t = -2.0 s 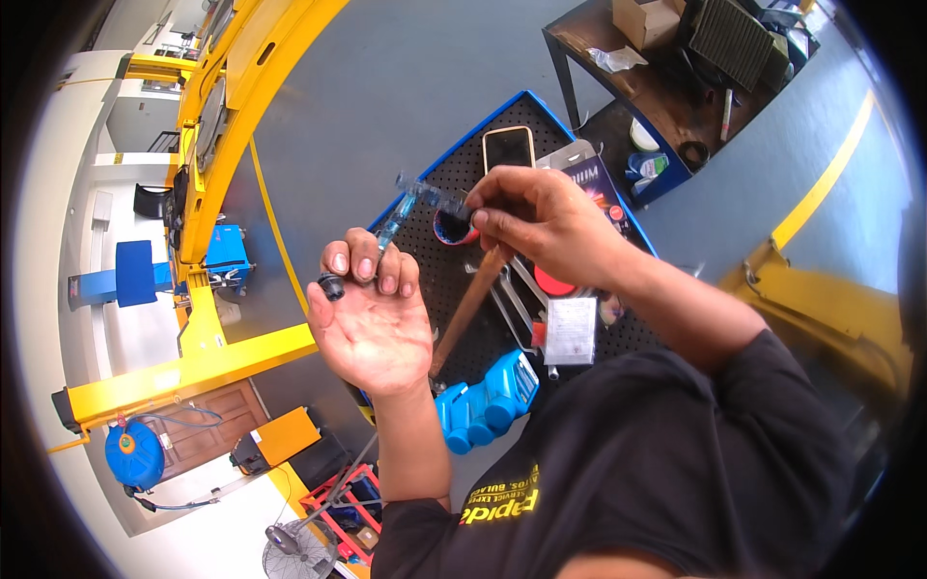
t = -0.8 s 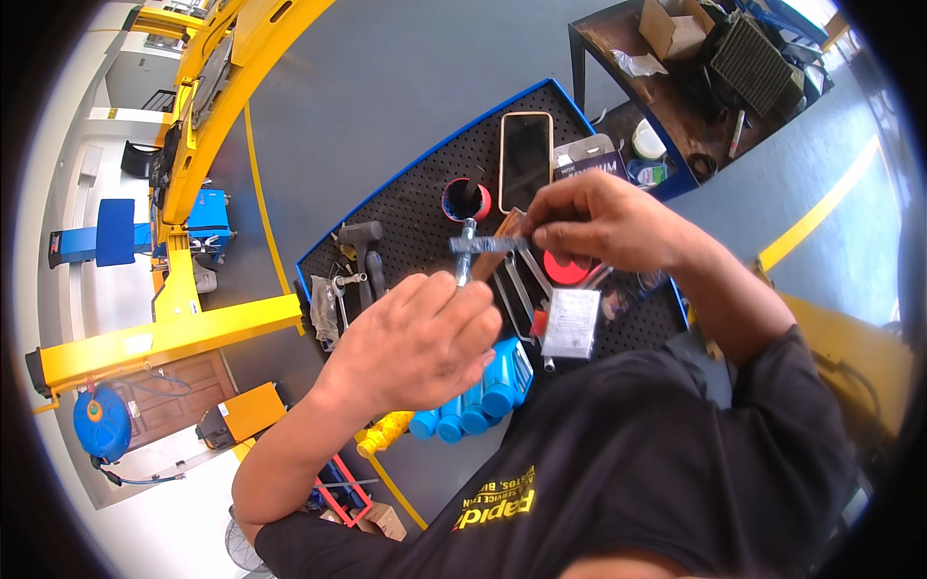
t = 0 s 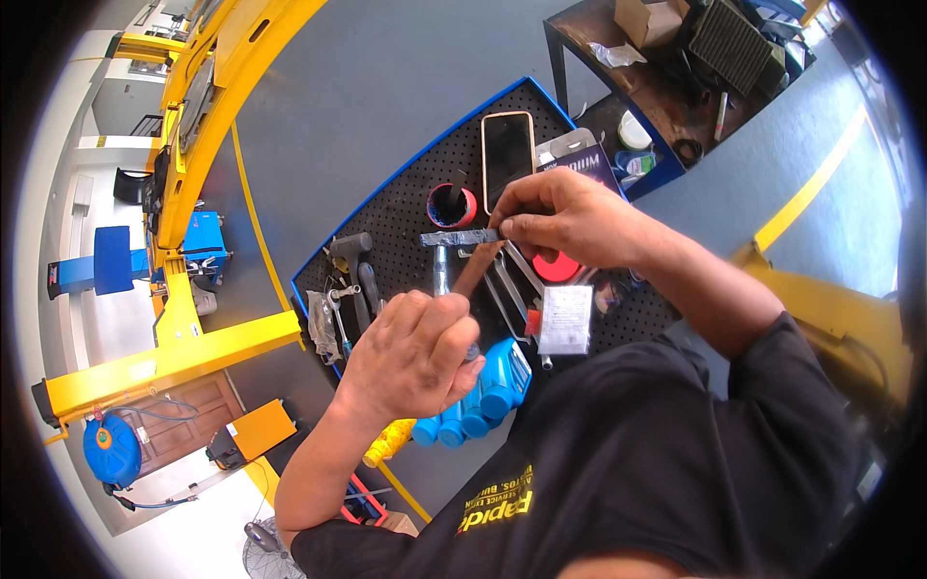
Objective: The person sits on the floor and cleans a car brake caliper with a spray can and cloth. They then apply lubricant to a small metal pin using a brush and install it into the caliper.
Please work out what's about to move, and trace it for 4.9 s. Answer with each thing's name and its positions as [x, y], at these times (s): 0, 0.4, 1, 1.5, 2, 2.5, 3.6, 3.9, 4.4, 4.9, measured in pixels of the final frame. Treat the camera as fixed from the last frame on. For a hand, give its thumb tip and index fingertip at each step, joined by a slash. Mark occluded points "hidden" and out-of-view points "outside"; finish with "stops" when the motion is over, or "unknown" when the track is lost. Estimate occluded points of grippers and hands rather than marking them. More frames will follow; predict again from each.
metal caliper slide pin: [440, 281] [429, 275] [326, 342] [389, 436] [309, 518] [329, 555] outside outside outside outside
small black rubber boot: hidden hidden [287, 367] [364, 446] [305, 554] outside outside outside outside outside
flat metal grease applicator strip: [461, 237] [464, 193] hidden hidden hidden hidden hidden hidden hidden hidden
left hand: [470, 358]/[470, 328] [458, 353]/[453, 326] [263, 367]/[294, 359] [342, 446]/[370, 432] [302, 560]/[303, 547] outside outside outside outside outside
right hand: [506, 231]/[498, 235] [499, 183]/[497, 180] [430, 207]/[427, 188] [406, 430]/[394, 416] [296, 523]/[285, 513] [314, 560]/[312, 552] outside outside outside outside

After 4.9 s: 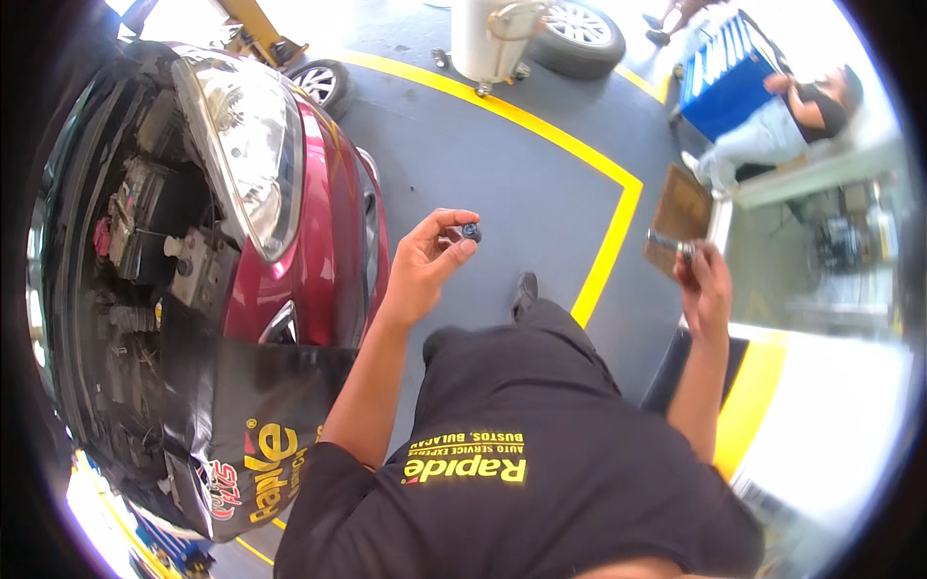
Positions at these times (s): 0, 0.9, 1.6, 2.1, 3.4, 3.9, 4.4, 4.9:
metal caliper slide pin: [671, 243] outside [304, 48] [307, 101] [323, 107] [322, 105] [321, 104] [313, 107]
small black rubber boot: [471, 232] [352, 50] [351, 131] hidden [296, 167] stops
left hand: [475, 249]/[478, 225] [346, 54]/[346, 53] [345, 132]/[347, 138] [311, 195]/[308, 200] [299, 169]/[294, 171] stops
right hand: [697, 252]/[693, 247] outside [298, 40]/[301, 47] [294, 105]/[301, 111] [315, 108]/[317, 109] [314, 104]/[316, 105] [312, 104]/[313, 106] [306, 106]/[306, 110]

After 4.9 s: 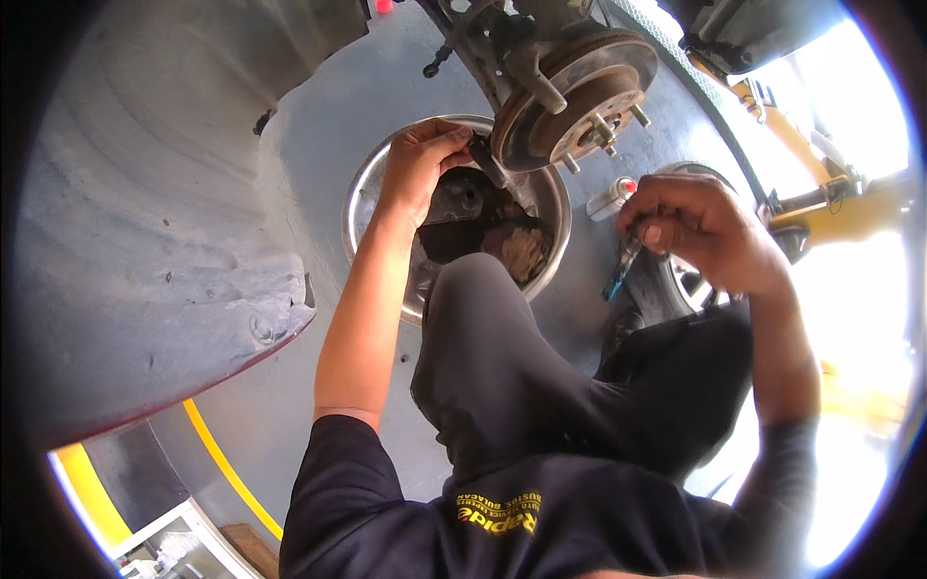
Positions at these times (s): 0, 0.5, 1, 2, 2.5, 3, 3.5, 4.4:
metal caliper slide pin: [624, 263] [638, 249] stops
left hand: [461, 130]/[469, 134] [447, 134]/[454, 131] [455, 137]/[460, 135] [458, 135]/[463, 134] [452, 140]/[458, 134] [458, 141]/[462, 142] [462, 127]/[459, 138] [444, 136]/[452, 141]
right hand: [641, 233]/[628, 225] [653, 217]/[640, 216] [638, 214]/[625, 215] [641, 221]/[629, 222] [647, 224]/[635, 228] [644, 233]/[633, 233] [645, 228]/[634, 228] [641, 223]/[630, 226]

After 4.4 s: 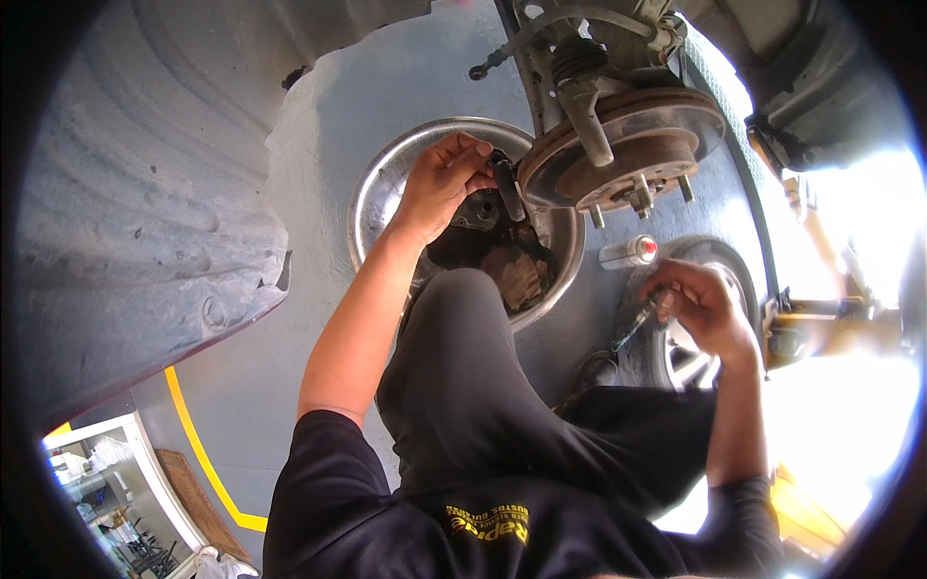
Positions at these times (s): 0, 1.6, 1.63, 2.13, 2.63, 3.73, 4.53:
metal caliper slide pin: [639, 321] [639, 337] [640, 337] [642, 342] [641, 335] [495, 106] [501, 109]
left hand: [483, 143]/[489, 151] [495, 154]/[504, 154] [493, 154]/[503, 153] [488, 157]/[499, 153] [489, 152]/[496, 153] [436, 125]/[475, 128] [449, 128]/[479, 129]
right hand: [657, 297]/[644, 294] [657, 315]/[646, 314] [657, 316]/[646, 315] [659, 323]/[649, 318] [661, 316]/[649, 314] [464, 81]/[495, 70] [476, 82]/[500, 80]

